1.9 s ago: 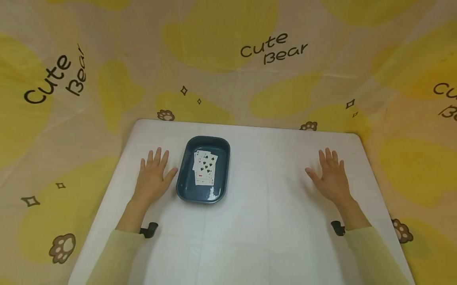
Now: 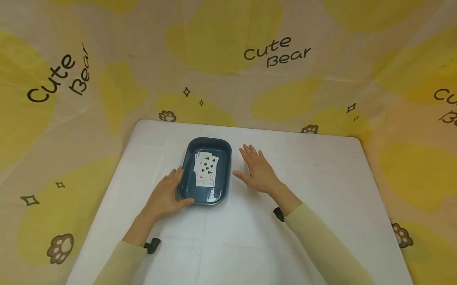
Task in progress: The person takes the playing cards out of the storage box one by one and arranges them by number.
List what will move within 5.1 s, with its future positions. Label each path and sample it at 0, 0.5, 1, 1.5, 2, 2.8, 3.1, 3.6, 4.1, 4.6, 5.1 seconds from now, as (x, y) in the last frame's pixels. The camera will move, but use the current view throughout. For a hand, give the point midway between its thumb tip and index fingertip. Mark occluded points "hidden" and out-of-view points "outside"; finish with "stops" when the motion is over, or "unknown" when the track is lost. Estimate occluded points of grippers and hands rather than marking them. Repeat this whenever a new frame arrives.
right hand: (234, 160) (212, 160) (202, 160) (203, 164) (205, 166) (204, 166) (202, 165) (202, 165) (203, 166) stops

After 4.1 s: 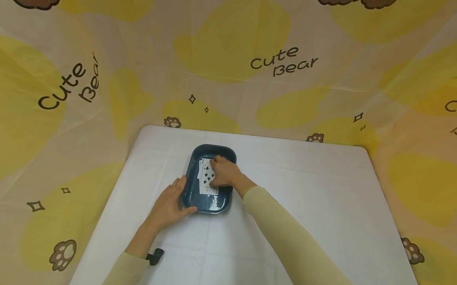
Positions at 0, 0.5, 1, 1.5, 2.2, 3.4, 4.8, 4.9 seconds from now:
eight of spades playing card: (208, 174) (207, 177) (206, 176) (209, 166) (225, 162) (260, 168) (261, 175) (261, 175)
right hand: (207, 172) (207, 179) (206, 175) (208, 167) (223, 162) (260, 170) (261, 176) (260, 176)

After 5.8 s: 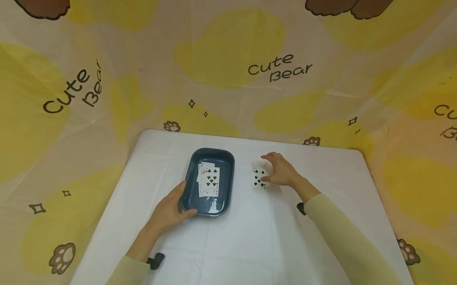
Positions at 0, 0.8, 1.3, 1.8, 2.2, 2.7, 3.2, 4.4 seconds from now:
seven of clubs playing card: (211, 179) (211, 179) (211, 179) (211, 179) (211, 178) (210, 179) (210, 176) (224, 167)
right hand: (259, 169) (222, 170) (207, 174) (205, 177) (209, 180) (208, 180) (207, 177) (221, 168)

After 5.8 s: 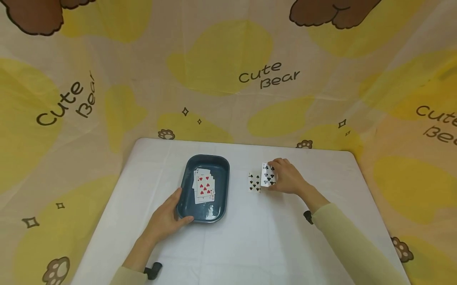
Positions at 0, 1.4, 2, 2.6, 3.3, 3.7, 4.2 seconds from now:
seven of clubs playing card: (268, 175) (274, 184) stops
right hand: (266, 176) (272, 186) (272, 186) (271, 186) (268, 175) (248, 169) (221, 176)

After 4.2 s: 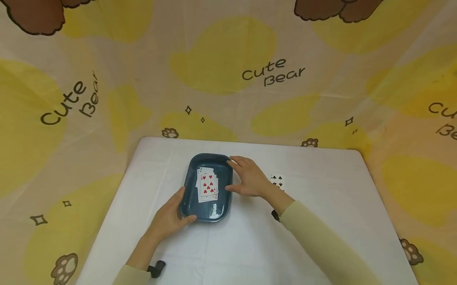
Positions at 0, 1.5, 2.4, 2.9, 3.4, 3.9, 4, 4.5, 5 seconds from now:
seven of hearts playing card: (208, 184) (207, 185) (205, 185) (205, 181) (213, 172) (233, 167) (238, 166) (262, 167) (284, 177)
right hand: (224, 175) (202, 185) (201, 185) (200, 180) (209, 173) (229, 168) (234, 168) (259, 169) (281, 180)

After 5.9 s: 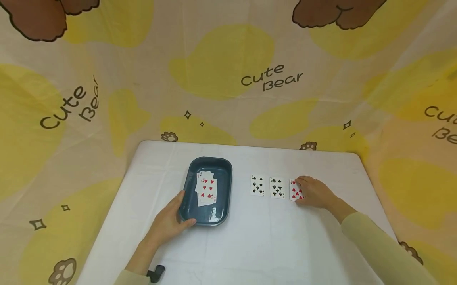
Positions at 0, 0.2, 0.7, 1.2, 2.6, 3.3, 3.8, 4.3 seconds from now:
right hand: (294, 192) (294, 192) (294, 193) (292, 185) (204, 187) (206, 191) stops

